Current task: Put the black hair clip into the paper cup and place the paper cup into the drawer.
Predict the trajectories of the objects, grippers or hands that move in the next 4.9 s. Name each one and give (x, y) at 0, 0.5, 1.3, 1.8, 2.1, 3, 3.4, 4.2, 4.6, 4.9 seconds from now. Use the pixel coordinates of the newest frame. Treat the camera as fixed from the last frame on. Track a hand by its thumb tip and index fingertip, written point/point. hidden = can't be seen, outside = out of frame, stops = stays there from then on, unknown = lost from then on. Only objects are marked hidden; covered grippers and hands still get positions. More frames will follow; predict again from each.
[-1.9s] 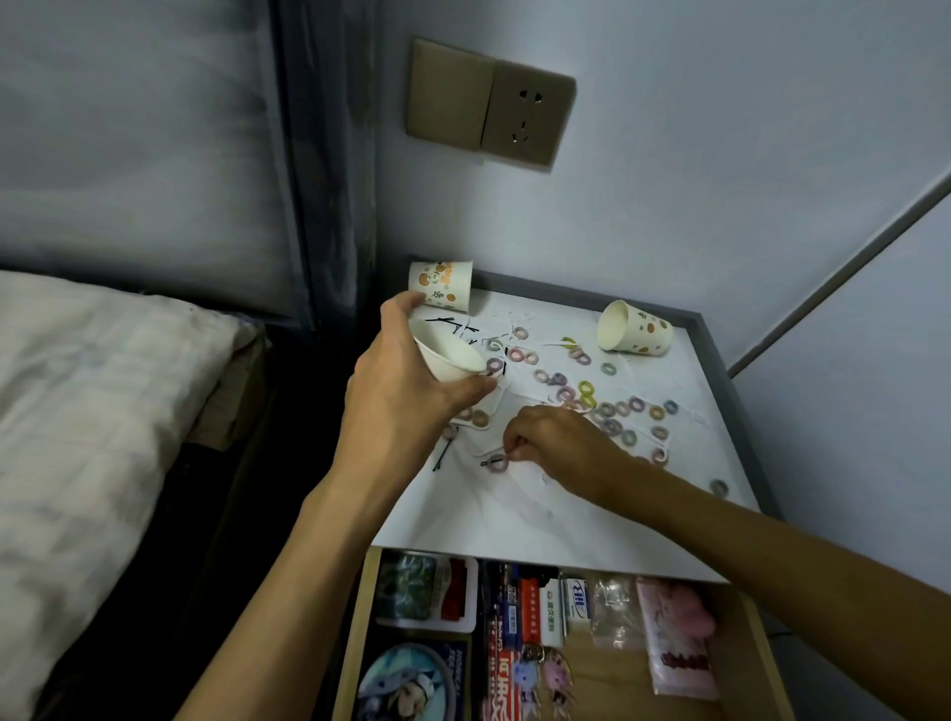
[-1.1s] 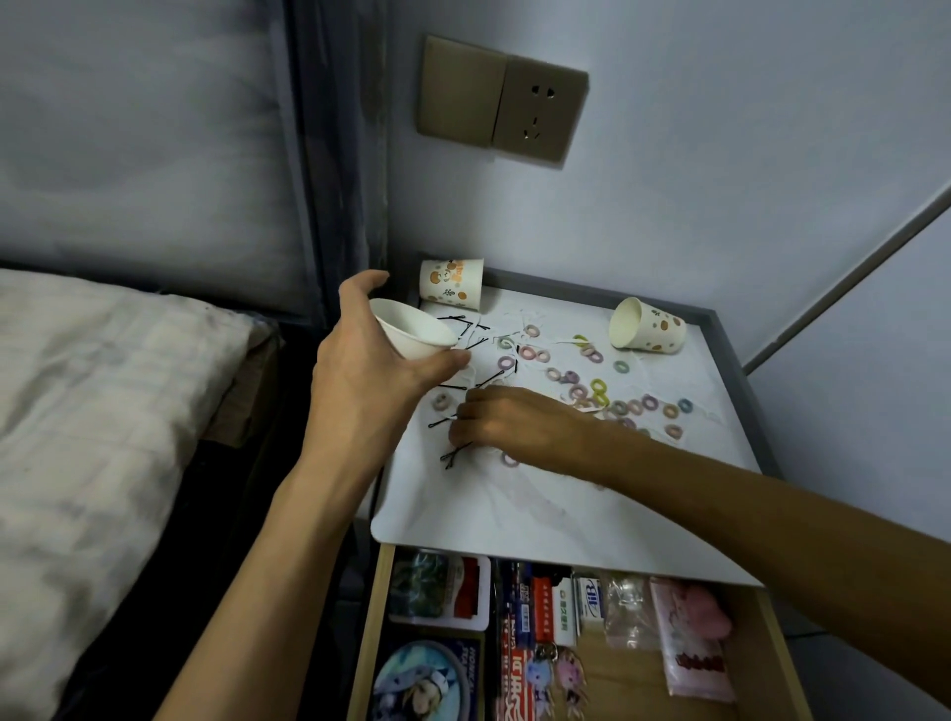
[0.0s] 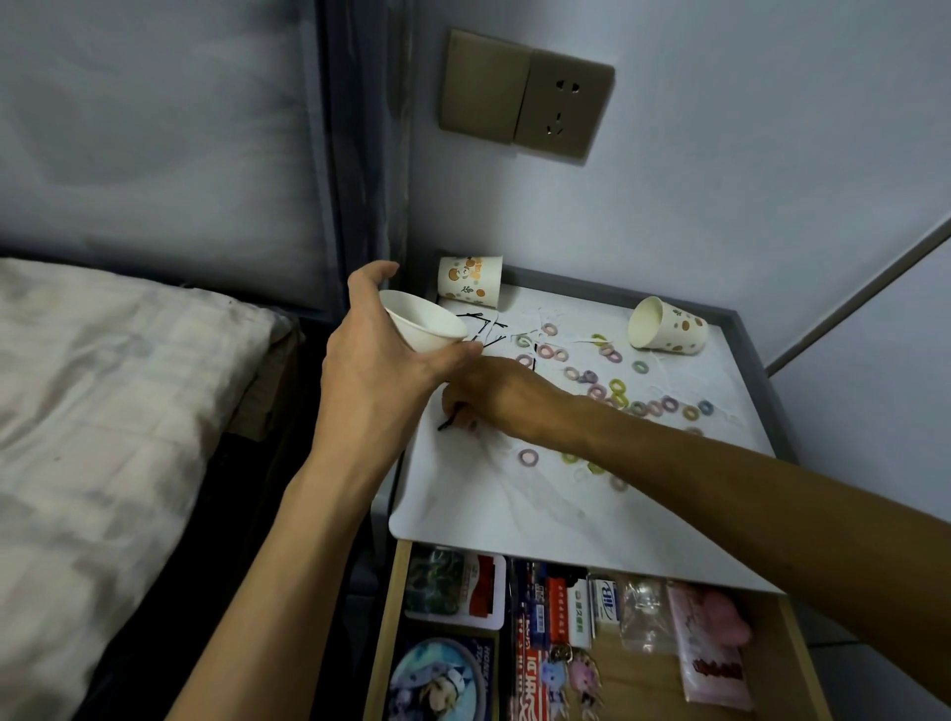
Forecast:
white paper cup: (423, 324) (416, 327) (447, 333) (437, 328) (447, 328) (445, 326) (443, 324) (432, 322) (405, 314) (403, 318)
bunch of black hair clips: (449, 422) (469, 377) (451, 332) hidden hidden hidden hidden hidden hidden hidden
bunch of black hair clips: hidden hidden (538, 362) (536, 359) (550, 347) (541, 351) (501, 379) (516, 371) (453, 369) (451, 382)
left hand: (481, 342)/(395, 256) (476, 346)/(390, 259) (499, 354)/(423, 267) (490, 350)/(413, 263) (502, 351)/(426, 263) (498, 347)/(420, 261) (496, 345)/(418, 260) (487, 341)/(406, 256) (464, 331)/(378, 250) (461, 333)/(376, 252)
right hand: (456, 406)/(456, 419) (465, 364)/(464, 368) (468, 279)/(459, 277) (537, 356)/(526, 348) (558, 350)/(547, 340) (549, 352)/(547, 352) (505, 375)/(498, 377) (522, 374)/(524, 375) (460, 374)/(458, 369) (469, 378)/(470, 381)

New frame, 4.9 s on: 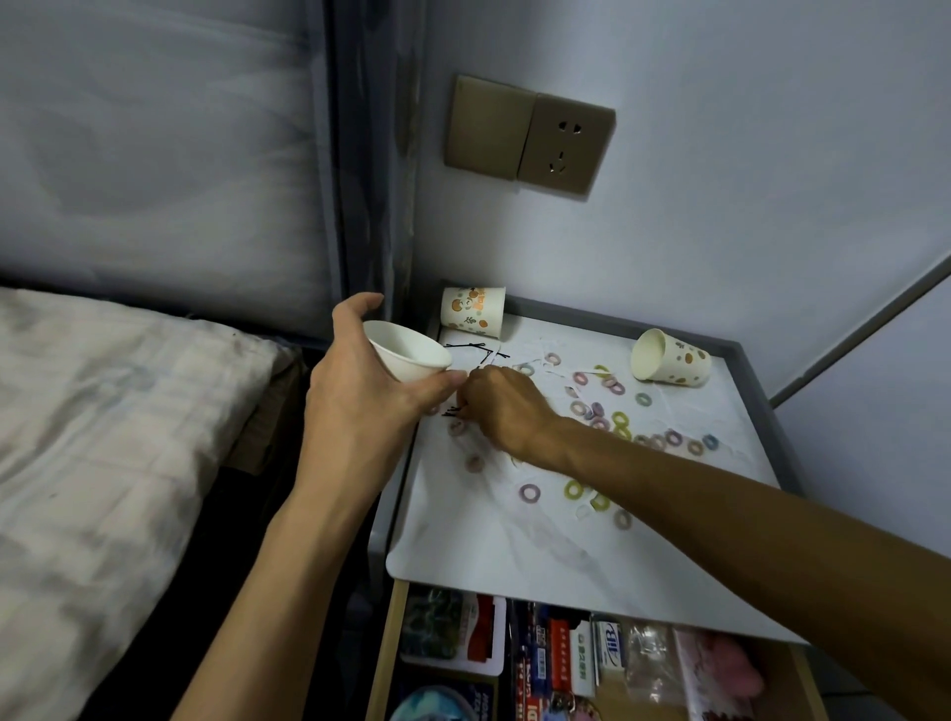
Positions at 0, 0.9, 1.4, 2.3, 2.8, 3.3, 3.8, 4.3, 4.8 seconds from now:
white paper cup: (407, 354) (432, 358) (427, 355) (434, 355) (427, 355) (427, 353) (428, 356) (438, 363) (420, 353)
bunch of black hair clips: (489, 352) (489, 352) (487, 368) (493, 375) (501, 353) (502, 353) (512, 341) (451, 352) hidden
left hand: (466, 370)/(382, 288) (489, 379)/(408, 292) (482, 377)/(402, 288) (487, 377)/(408, 290) (483, 377)/(404, 290) (482, 375)/(404, 287) (483, 377)/(404, 290) (493, 380)/(417, 293) (476, 377)/(394, 286)
right hand: (473, 408)/(473, 411) (489, 327)/(477, 322) (497, 377)/(496, 366) (498, 377)/(498, 376) (512, 345)/(506, 352) (494, 356)/(500, 355) (531, 348)/(524, 346) (449, 333)/(436, 328) (491, 358)/(479, 346)

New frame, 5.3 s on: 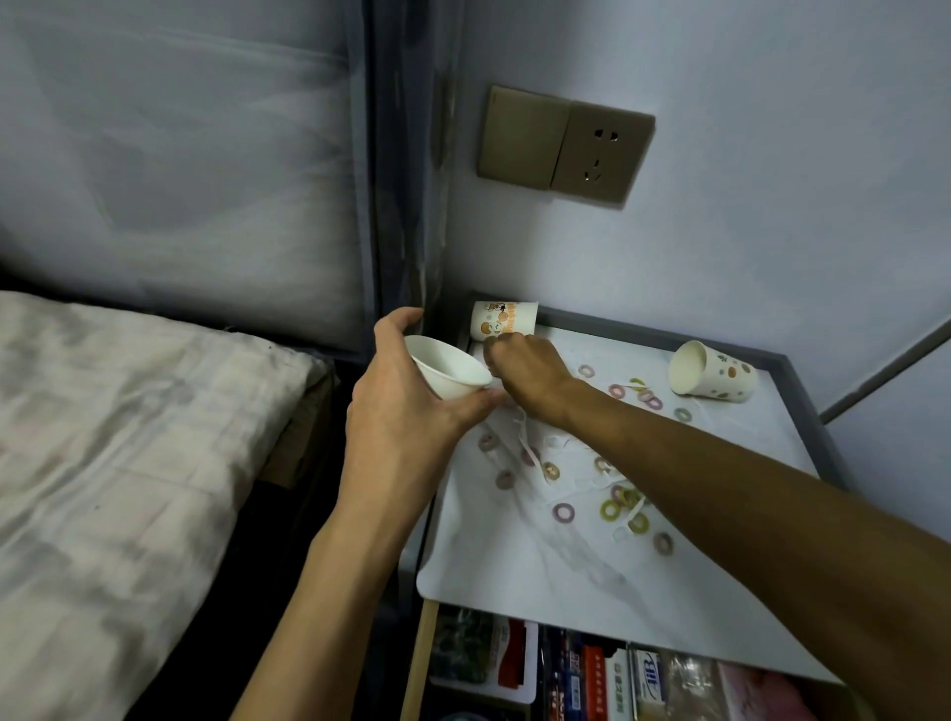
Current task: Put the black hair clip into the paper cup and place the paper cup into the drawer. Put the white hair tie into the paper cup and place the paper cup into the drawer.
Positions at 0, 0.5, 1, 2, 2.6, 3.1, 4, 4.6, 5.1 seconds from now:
white paper cup: (447, 369) (449, 369) (508, 396) outside outside outside outside stops
paper cup with orange dots: (712, 372) (712, 372) (712, 372) (712, 372) (712, 372) (712, 372) (707, 371) (696, 334) (626, 460)
single black hair clip: (488, 345) (491, 329) (515, 396) hidden hidden hidden hidden hidden hidden
left hand: (507, 391)/(423, 302) (507, 391)/(424, 304) (561, 427)/(491, 320) outside outside outside (649, 500)/(644, 481) (612, 468)/(600, 435) (707, 534)/(636, 403)
right hand: (514, 372)/(500, 359) (507, 338)/(505, 342) (515, 376)/(497, 370) outside outside outside (744, 410)/(724, 374) (733, 357)/(719, 344) (715, 489)/(687, 477)

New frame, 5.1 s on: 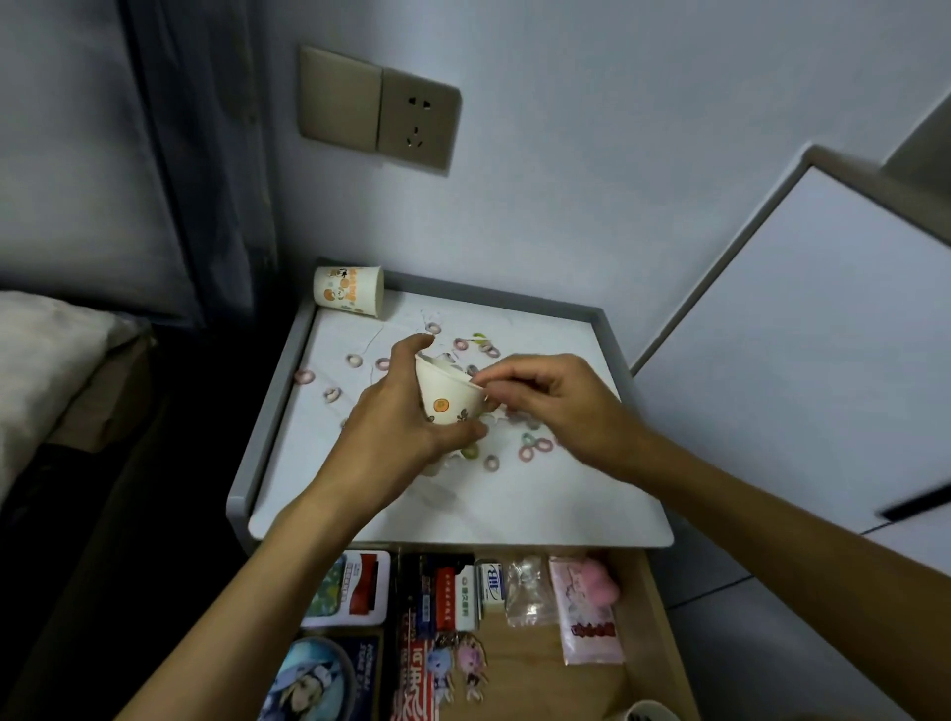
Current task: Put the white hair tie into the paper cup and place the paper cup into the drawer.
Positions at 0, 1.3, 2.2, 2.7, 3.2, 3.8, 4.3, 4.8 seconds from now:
white floss pick: hidden (569, 372) (548, 323) (459, 379) (452, 379) hidden hidden hidden
left hand: (487, 427)/(433, 329) (473, 433)/(427, 337) (461, 426)/(417, 333) (477, 435)/(429, 328) (478, 427)/(422, 314) (475, 419)/(422, 323) (477, 425)/(425, 332) (477, 428)/(423, 332)
right hand: (492, 391)/(471, 384) (572, 387)/(580, 366) (537, 335)/(546, 343) (464, 378)/(462, 388) (458, 380)/(453, 378) (543, 374)/(546, 370) (545, 389)/(546, 380) (554, 361)/(551, 357)

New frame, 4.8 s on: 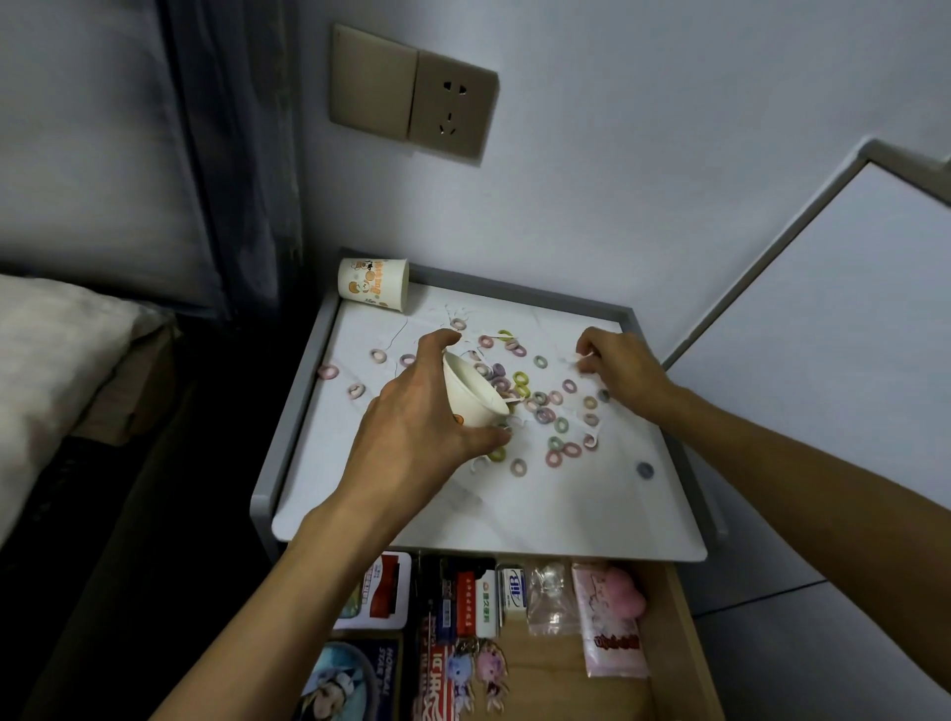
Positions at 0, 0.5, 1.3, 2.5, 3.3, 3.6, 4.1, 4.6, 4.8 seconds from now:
paper cup with orange dots: (473, 392) (482, 400) (486, 404) (457, 383) (447, 379) (421, 361) (419, 359) (429, 367) (436, 374)
bunch of white floss picks: (576, 361) (590, 428) (576, 352) hidden hidden hidden hidden hidden hidden
bunch of white floss picks: hidden hidden hidden (559, 395) (534, 422) (502, 429) (493, 436) (522, 395) (491, 334)
left hand: (514, 435)/(459, 332) (522, 442)/(471, 340) (525, 447)/(477, 342) (500, 425)/(444, 318) (490, 417)/(434, 314) (470, 399)/(408, 304) (470, 395)/(403, 301) (478, 403)/(415, 305) (476, 411)/(422, 309)
right hand: (584, 362)/(581, 358) (603, 431)/(597, 421) (576, 355)/(563, 353) (566, 405)/(565, 405) (540, 428)/(541, 418) (511, 430)/(508, 421) (503, 435)/(494, 421) (533, 393)/(519, 383) (500, 341)/(487, 330)

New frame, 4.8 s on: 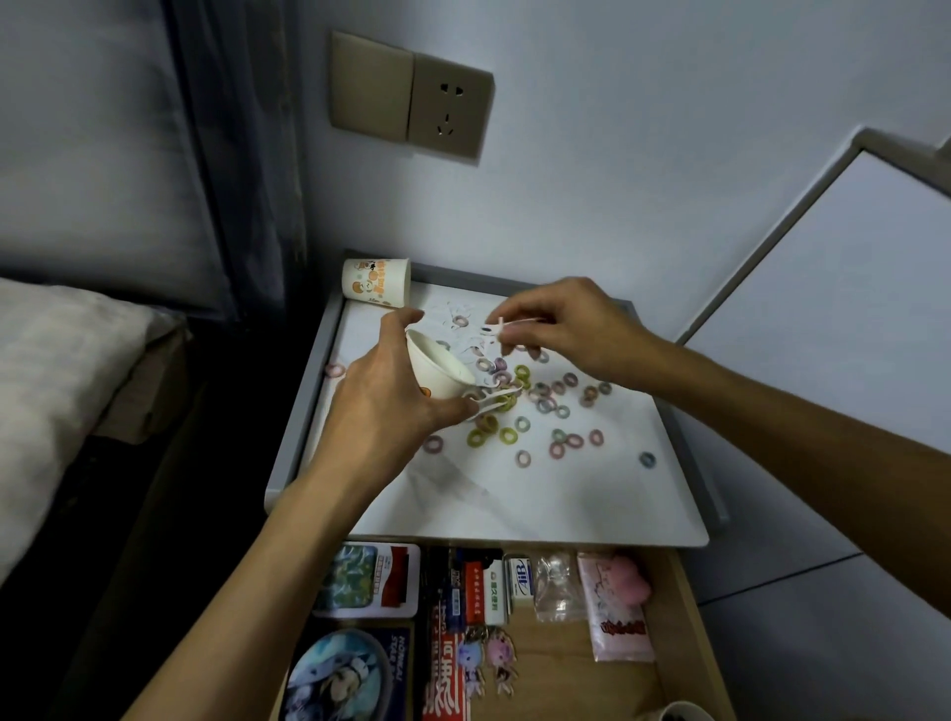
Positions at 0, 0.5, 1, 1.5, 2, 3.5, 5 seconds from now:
paper cup with orange dots: (440, 369) (423, 353) (415, 346) (409, 343) (392, 334) (382, 339) (361, 333)
bunch of white floss picks: (496, 398) (496, 398) (478, 396) (480, 358) hidden hidden hidden
left hand: (479, 403)/(425, 305) (470, 393)/(408, 292) (463, 379)/(395, 284) (458, 373)/(388, 282) (446, 366)/(373, 279) (432, 370)/(362, 281) (410, 363)/(337, 271)
right hand: (501, 335)/(488, 325) (491, 392)/(484, 378) (500, 399)/(493, 388) (499, 371)/(494, 350) (437, 431)/(424, 409) (457, 418)/(462, 416) (442, 376)/(448, 372)

